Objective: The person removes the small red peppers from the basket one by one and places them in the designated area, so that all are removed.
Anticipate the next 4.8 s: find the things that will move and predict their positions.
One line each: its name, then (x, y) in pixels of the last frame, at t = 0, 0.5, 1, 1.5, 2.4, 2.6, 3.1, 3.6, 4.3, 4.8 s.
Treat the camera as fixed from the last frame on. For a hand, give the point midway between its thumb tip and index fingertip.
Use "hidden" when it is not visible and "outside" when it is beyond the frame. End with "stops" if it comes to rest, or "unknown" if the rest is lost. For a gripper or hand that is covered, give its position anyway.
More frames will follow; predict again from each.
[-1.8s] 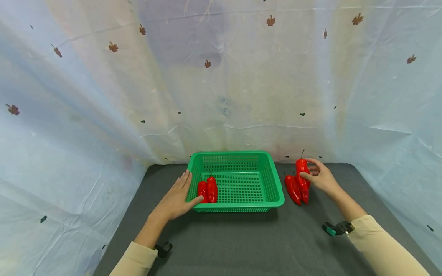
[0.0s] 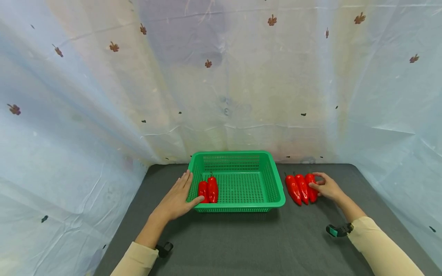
right hand: (311, 180) (314, 179) (310, 171) (294, 164) (267, 161) (259, 161) (245, 165) (231, 172) (216, 176) (211, 180)

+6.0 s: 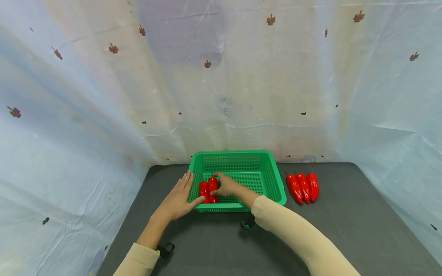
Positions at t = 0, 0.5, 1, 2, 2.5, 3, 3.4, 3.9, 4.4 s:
small red pepper: (213, 189) (213, 190) (214, 189) (215, 183) (220, 178) (231, 172) (245, 169) (266, 167) (287, 169)
right hand: (209, 184) (209, 187) (210, 187) (211, 181) (217, 175) (229, 168) (243, 165) (263, 163) (284, 165)

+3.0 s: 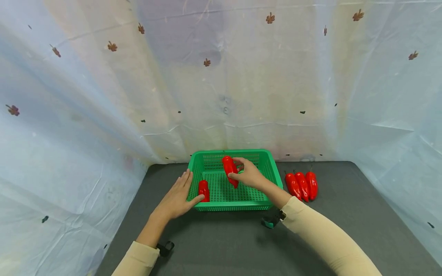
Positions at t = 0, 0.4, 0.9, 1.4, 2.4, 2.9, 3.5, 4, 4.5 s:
small red pepper: (231, 171) (244, 168) (265, 166) (286, 167) (318, 175) (324, 180) (323, 184) stops
right hand: (228, 167) (242, 164) (263, 162) (283, 164) (318, 172) (324, 179) stops

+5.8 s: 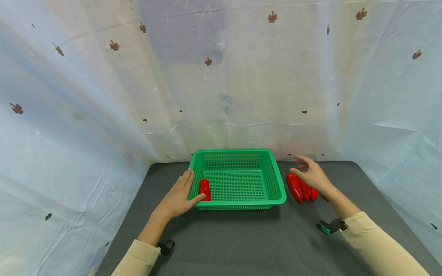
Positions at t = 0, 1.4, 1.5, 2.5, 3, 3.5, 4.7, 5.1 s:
right hand: (290, 163) (236, 162) (233, 163) (212, 171) (206, 172) (203, 178) (202, 187) (202, 187)

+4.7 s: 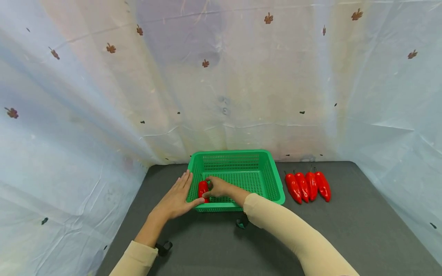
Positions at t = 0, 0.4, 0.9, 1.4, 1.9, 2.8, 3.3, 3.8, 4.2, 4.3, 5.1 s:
small red pepper: (204, 192) (204, 191) (205, 189) (208, 184) (213, 176) (231, 166) (248, 163) (267, 160) (287, 160) (291, 160) (320, 169)
right hand: (200, 188) (201, 189) (203, 185) (205, 175) (210, 168) (230, 158) (249, 154) (269, 151) (289, 152) (293, 152) (320, 159)

